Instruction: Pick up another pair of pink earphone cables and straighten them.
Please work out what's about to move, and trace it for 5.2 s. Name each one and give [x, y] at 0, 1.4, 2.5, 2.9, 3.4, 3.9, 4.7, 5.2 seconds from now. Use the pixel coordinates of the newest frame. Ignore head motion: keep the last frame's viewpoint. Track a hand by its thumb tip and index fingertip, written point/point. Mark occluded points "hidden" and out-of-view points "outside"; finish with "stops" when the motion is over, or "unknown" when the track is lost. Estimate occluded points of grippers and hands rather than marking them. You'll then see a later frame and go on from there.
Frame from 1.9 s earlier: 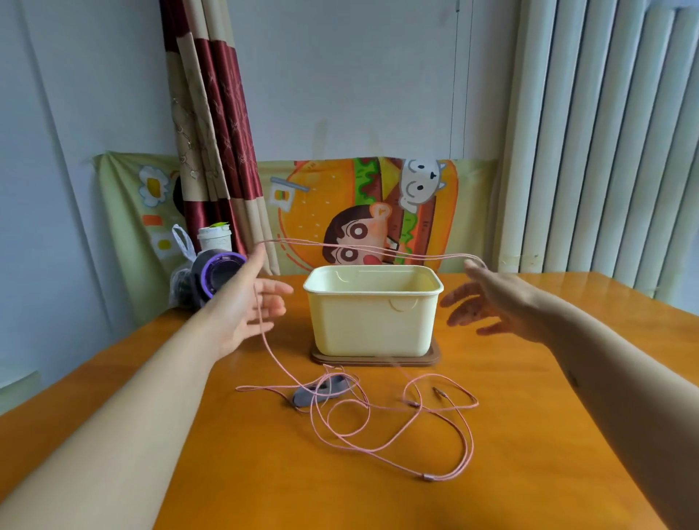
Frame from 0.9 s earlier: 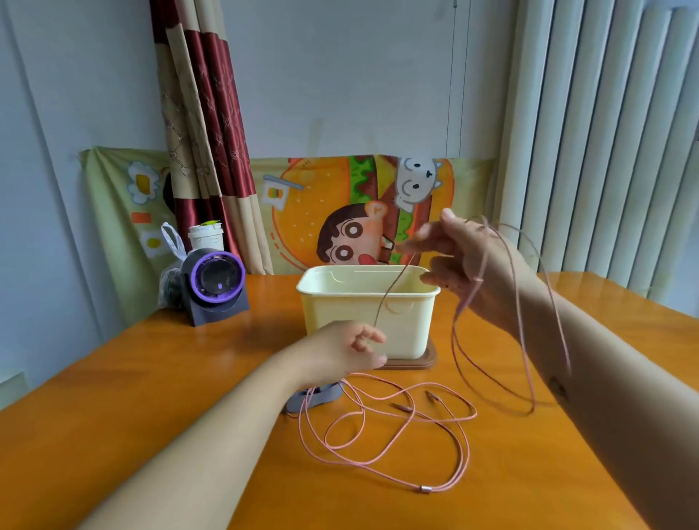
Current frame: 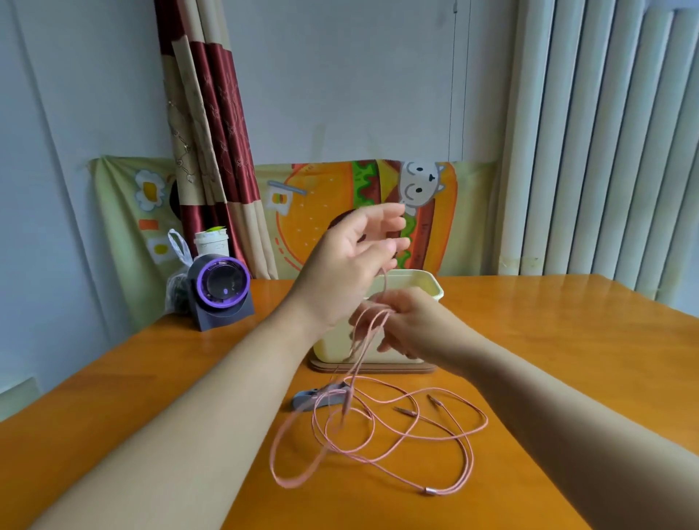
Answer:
pink wired earphones: [355, 385] [409, 443] [292, 347] [294, 380] [366, 383] [352, 395] [299, 354] [323, 372]
gray cable winder: [321, 398] [321, 398] [321, 398] [321, 398] [321, 398] [321, 398] [306, 406] [360, 307]
left hand: [392, 239]/[410, 212] [373, 404]/[344, 409] [205, 291]/[217, 291] [225, 371]/[224, 372] [287, 316]/[302, 305] [324, 262]/[358, 298] [290, 262]/[307, 271] [334, 269]/[362, 315]
right hand: [359, 301]/[352, 320] [453, 271]/[434, 284] [418, 257]/[396, 270] [390, 333]/[382, 348] [423, 343]/[428, 356] [348, 297]/[351, 323] [309, 404]/[313, 397] [362, 294]/[355, 304]

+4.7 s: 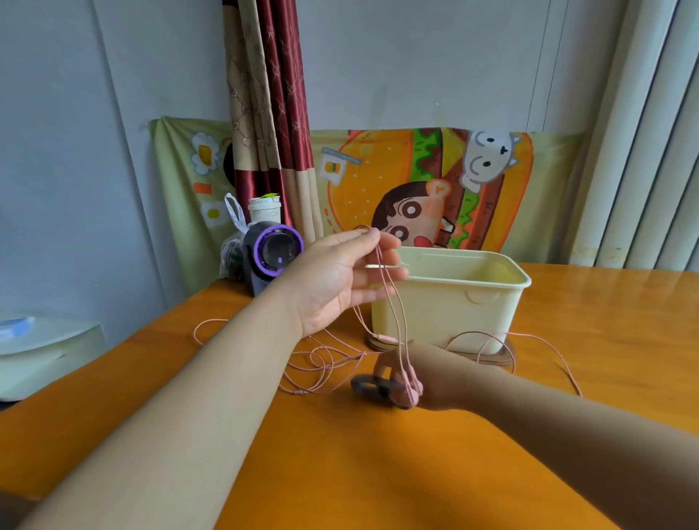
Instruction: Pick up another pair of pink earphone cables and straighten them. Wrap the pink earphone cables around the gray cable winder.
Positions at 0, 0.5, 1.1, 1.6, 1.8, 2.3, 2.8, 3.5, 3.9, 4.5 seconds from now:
pink wired earphones: [387, 338] [403, 358] [408, 353] [416, 378] [420, 379] [417, 343] [443, 338] [441, 342] [437, 345] [423, 357]
gray cable winder: [375, 389] [453, 290] [410, 304] [422, 333] [423, 334] [394, 304] [366, 297] [421, 311] [426, 307] [439, 311]
left hand: [379, 232]/[401, 243] [425, 244]/[448, 299] [420, 278]/[435, 299] [446, 315]/[438, 354] [445, 312]/[445, 353] [403, 275]/[410, 313] [365, 273]/[389, 293] [406, 279]/[429, 295] [415, 290]/[425, 291] [435, 287]/[434, 301]
right hand: [382, 389]/[383, 381] [458, 275]/[447, 286] [404, 254]/[390, 297] [405, 269]/[392, 319] [410, 268]/[386, 306] [410, 279]/[410, 305] [431, 267]/[442, 299] [416, 282]/[421, 302] [433, 263]/[431, 284] [455, 252]/[452, 272]

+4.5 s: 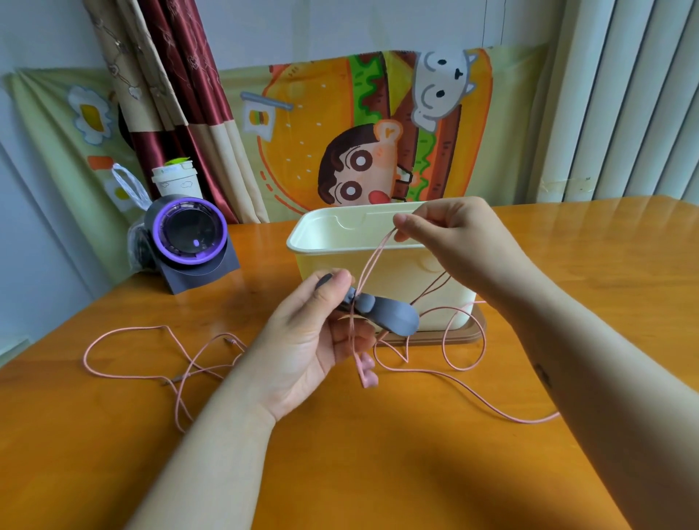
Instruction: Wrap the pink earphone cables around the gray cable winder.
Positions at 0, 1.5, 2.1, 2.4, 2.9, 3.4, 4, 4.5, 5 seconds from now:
pink wired earphones: [364, 361] [363, 345] [299, 300] [295, 301] [307, 288] [319, 290] [320, 284] [325, 284] [326, 297]
gray cable winder: [368, 306] [295, 276] [297, 281] [293, 280] [308, 269] [312, 265] [303, 264] [309, 269] [307, 271]
left hand: [361, 269]/[365, 288] [283, 249]/[287, 256] [277, 263]/[285, 274] [273, 263]/[284, 272] [294, 265]/[300, 260] [304, 267]/[316, 270] [298, 269]/[308, 268] [308, 273]/[316, 272] [319, 268]/[321, 276]
right hand: [394, 208]/[394, 238] [355, 235]/[354, 254] [287, 310]/[298, 303] [299, 299]/[294, 311] [312, 292]/[306, 298] [332, 284]/[322, 277] [318, 287]/[327, 272] [317, 292]/[321, 276] [327, 288]/[319, 284]

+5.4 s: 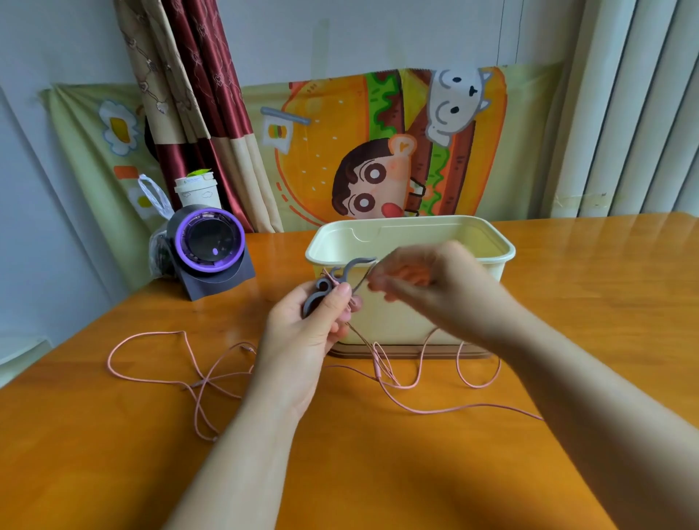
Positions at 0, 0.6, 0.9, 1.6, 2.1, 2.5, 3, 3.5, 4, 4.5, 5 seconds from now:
pink wired earphones: [375, 352] [396, 376] [392, 359] [339, 306] [351, 302] [354, 300] [355, 299] [333, 286] [350, 292] [408, 323] [330, 271]
gray cable winder: [335, 285] [399, 344] [387, 325] [333, 273] [335, 295] [338, 297] [337, 297] [315, 289] [334, 289] [388, 312] [317, 279]
left hand: [347, 287]/[350, 292] [403, 363]/[408, 342] [405, 358]/[391, 327] [336, 281]/[343, 274] [336, 290]/[346, 290] [338, 295]/[346, 294] [338, 293]/[349, 286] [314, 282]/[325, 279] [340, 286]/[342, 282] [401, 313]/[394, 304] [316, 274]/[337, 262]
right hand: [373, 280]/[362, 282] [366, 284]/[410, 319] [355, 292]/[366, 328] [332, 314]/[340, 289] [351, 310]/[341, 294] [352, 311]/[357, 297] [356, 305]/[351, 290] [350, 332]/[343, 339] [360, 282]/[363, 302] [388, 249]/[407, 275] [346, 313]/[348, 331]

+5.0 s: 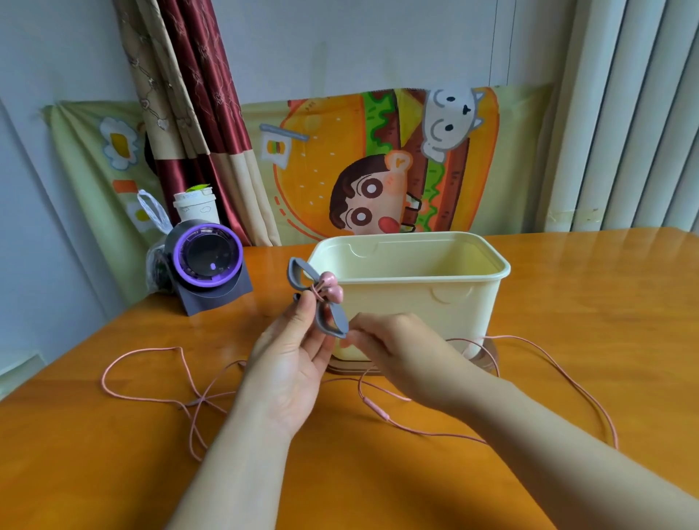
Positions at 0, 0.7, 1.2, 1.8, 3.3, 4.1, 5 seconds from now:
pink wired earphones: [329, 290] [348, 313] [402, 323] [341, 295] [334, 289] [392, 326] [390, 320]
gray cable winder: [316, 297] [329, 309] [388, 315] [327, 298] [325, 294] [386, 325] [385, 318]
left hand: [314, 293]/[336, 280] [334, 305]/[344, 301] [389, 317]/[395, 302] [322, 303]/[328, 291] [321, 300]/[332, 282] [377, 329]/[383, 314] [385, 318]/[391, 298]
right hand: [345, 331]/[346, 349] [342, 346]/[353, 364] [400, 250]/[397, 272] [348, 350]/[356, 370] [348, 327]/[373, 352] [388, 272]/[398, 286] [380, 298]/[375, 322]

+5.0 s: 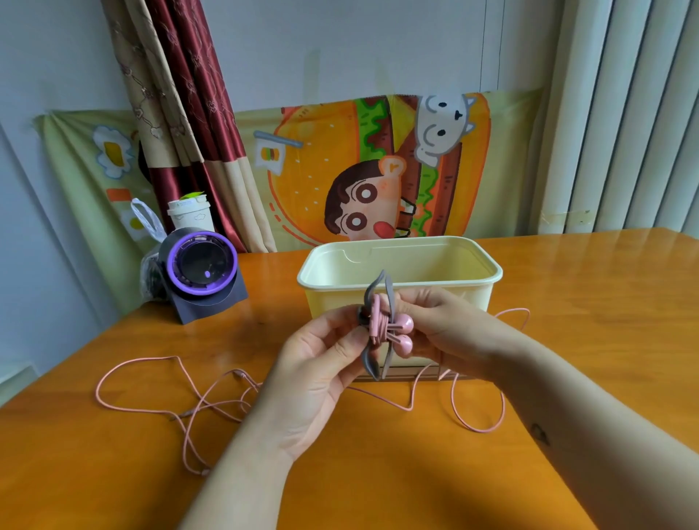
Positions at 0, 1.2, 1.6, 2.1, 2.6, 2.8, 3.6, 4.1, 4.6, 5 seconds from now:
pink wired earphones: [382, 327] [392, 340] [395, 338] [393, 338] [328, 298] [328, 301] [395, 345] [392, 332] [316, 305] [342, 314]
gray cable winder: [378, 325] [384, 339] [387, 338] [385, 338] [324, 303] [325, 307] [391, 346] [389, 334] [313, 309] [337, 316]
left hand: [377, 325]/[383, 304] [377, 340]/[380, 327] [378, 341]/[379, 324] [374, 344]/[382, 324] [316, 307]/[329, 287] [317, 311]/[329, 296] [387, 341]/[385, 333] [384, 337]/[391, 318] [308, 312]/[320, 294] [331, 320]/[335, 306]
right hand: [372, 305]/[368, 329] [399, 245]/[397, 285] [406, 248]/[397, 286] [410, 245]/[399, 279] [342, 347]/[347, 378] [349, 344]/[360, 373] [386, 256]/[398, 296] [392, 259]/[395, 296] [340, 344]/[342, 362] [354, 292]/[357, 324]

